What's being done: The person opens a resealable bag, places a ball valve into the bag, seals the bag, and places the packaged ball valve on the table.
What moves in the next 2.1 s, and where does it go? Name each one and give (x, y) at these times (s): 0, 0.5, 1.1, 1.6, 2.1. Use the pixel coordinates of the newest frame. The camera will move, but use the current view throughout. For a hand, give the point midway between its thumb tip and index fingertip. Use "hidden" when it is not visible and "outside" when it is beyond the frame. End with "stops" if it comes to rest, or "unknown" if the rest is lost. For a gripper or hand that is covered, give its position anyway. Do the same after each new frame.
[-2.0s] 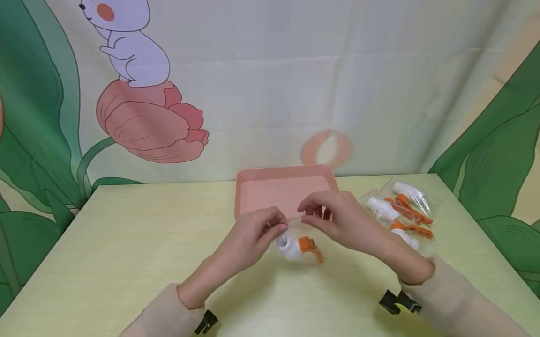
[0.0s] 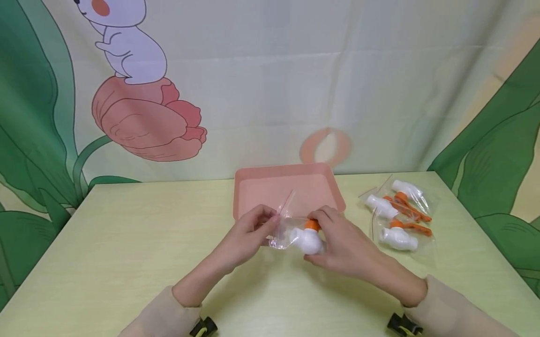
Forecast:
white and orange ball valve in clear resealable bag: (307, 239) (334, 248) (365, 275) (393, 280) (404, 274)
left hand: (274, 214) (275, 225) (274, 233) (272, 237) (271, 240)
right hand: (297, 232) (320, 238) (353, 266) (378, 271) (390, 262)

